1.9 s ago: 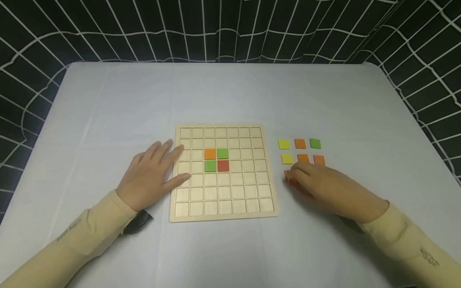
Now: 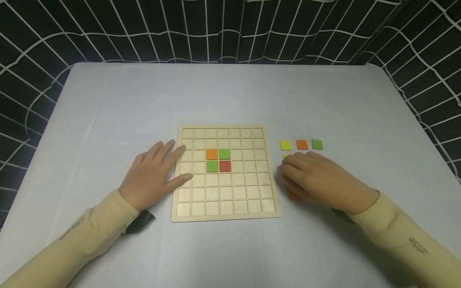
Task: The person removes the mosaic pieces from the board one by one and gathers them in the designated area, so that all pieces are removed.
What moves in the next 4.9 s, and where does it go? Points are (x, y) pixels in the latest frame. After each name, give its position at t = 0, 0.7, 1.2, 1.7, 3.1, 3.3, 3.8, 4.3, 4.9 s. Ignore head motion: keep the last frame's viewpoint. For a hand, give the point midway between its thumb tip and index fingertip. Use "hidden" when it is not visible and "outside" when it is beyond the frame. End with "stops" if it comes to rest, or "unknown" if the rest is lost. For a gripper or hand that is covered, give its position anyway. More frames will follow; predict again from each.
right hand: (291, 177) (262, 159) (241, 153) (231, 155) (229, 161) (228, 161) (228, 159) (242, 158) (273, 162)

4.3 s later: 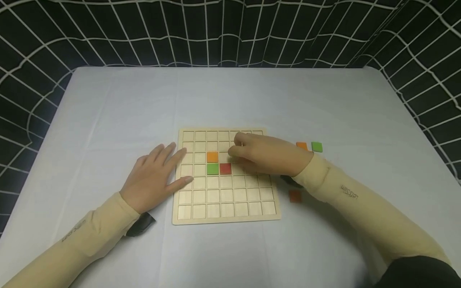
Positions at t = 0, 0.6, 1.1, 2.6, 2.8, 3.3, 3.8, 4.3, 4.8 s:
green square tile: hidden hidden (286, 167) (313, 194) (313, 194) hidden hidden hidden hidden
right hand: (242, 160) (273, 164) (295, 171) (316, 197) (319, 198) (311, 198) (291, 186) (268, 179) (244, 169)

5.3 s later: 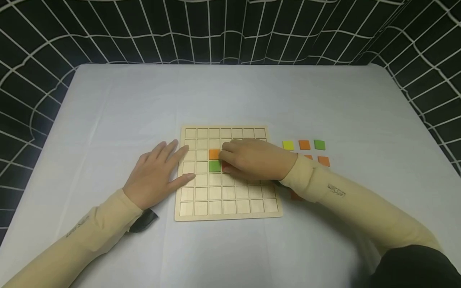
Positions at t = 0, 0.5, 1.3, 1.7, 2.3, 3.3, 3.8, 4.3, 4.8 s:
red square tile: (226, 168) hidden hidden hidden (264, 161) (321, 179) (329, 177) stops
right hand: (230, 167) (230, 166) (229, 170) (231, 168) (272, 163) (327, 183) (332, 179) stops

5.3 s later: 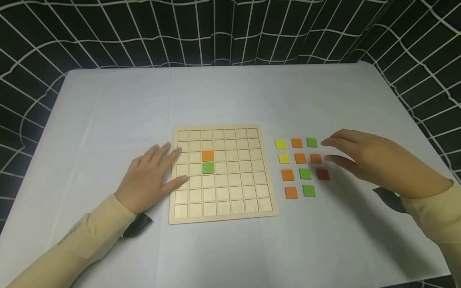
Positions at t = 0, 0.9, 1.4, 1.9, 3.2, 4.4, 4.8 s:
orange square tile: (207, 156) (207, 156) (207, 156) (205, 159) (236, 145) (321, 142) (327, 143)
right hand: (324, 155) (241, 154) (214, 158) (208, 160) (239, 147) (325, 147) (333, 150)

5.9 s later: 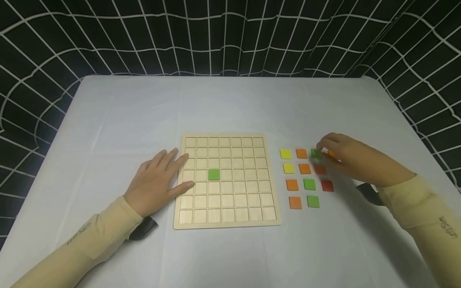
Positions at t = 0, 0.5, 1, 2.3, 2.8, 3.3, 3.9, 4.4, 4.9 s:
green square tile: (214, 174) (214, 174) (214, 174) hidden (223, 172) (270, 156) (316, 163) (333, 169) hidden
right hand: (324, 157) (291, 158) (250, 165) (218, 179) (229, 173) (283, 162) (322, 172) (343, 176) unknown

